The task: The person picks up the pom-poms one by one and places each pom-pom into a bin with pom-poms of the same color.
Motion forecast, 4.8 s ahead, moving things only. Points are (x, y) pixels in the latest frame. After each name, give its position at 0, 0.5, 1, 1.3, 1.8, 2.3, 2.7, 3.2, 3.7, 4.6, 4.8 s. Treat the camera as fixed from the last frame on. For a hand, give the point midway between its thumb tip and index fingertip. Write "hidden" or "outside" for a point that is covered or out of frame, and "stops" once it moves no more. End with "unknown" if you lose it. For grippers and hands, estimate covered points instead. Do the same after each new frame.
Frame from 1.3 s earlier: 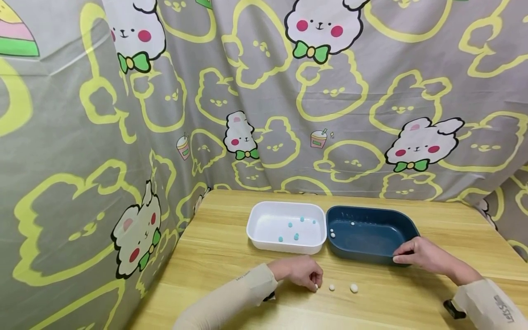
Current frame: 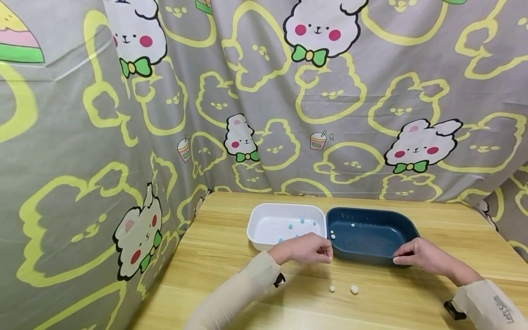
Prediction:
small white pom-pom: (330, 258) (335, 245) (338, 241) hidden hidden hidden hidden (341, 220) (341, 240) stops
left hand: (332, 263) (338, 248) (341, 244) (346, 237) (350, 230) (349, 225) (346, 225) (344, 224) (342, 217) (339, 261) (339, 278)

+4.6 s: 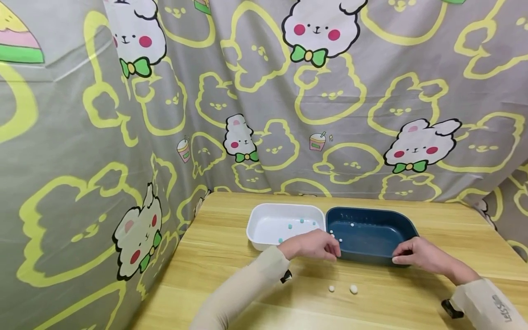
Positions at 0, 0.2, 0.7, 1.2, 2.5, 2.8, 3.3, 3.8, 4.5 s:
medium white pom-pom: (332, 288) (332, 288) (332, 288) (332, 290) (334, 281) (334, 276) (339, 263) (344, 250) (347, 238)
left hand: (339, 261) (339, 277) (334, 297) (334, 298) (336, 288) (338, 283) (342, 269) (348, 257) (351, 244)

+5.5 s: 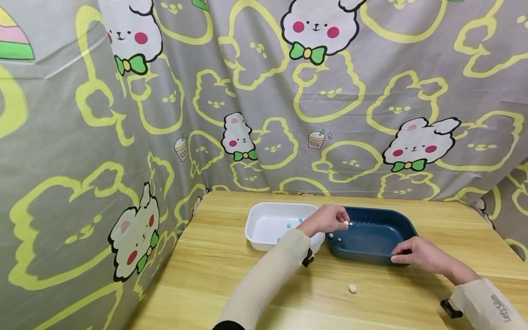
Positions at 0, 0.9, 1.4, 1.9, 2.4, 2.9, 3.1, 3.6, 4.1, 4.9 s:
medium white pom-pom: (346, 223) (341, 221) (343, 237) stops
left hand: (350, 227) (345, 224) (343, 223) (349, 236) (358, 266) (361, 287) (362, 290) (361, 292) (357, 298) (358, 291)

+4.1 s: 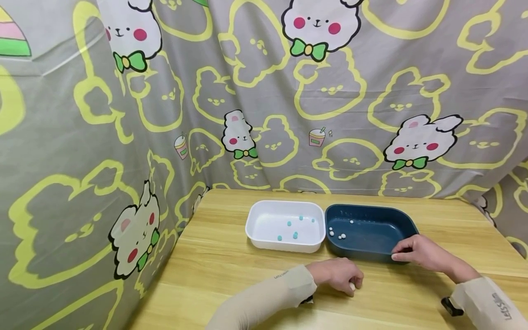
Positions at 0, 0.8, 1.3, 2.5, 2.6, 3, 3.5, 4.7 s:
large white pom-pom: (352, 286) (353, 281) (356, 274) (348, 228) (348, 226) (351, 222) (353, 222) (362, 243)
left hand: (357, 296) (359, 289) (361, 282) (354, 233) (354, 230) (357, 225) (357, 225) (353, 225)

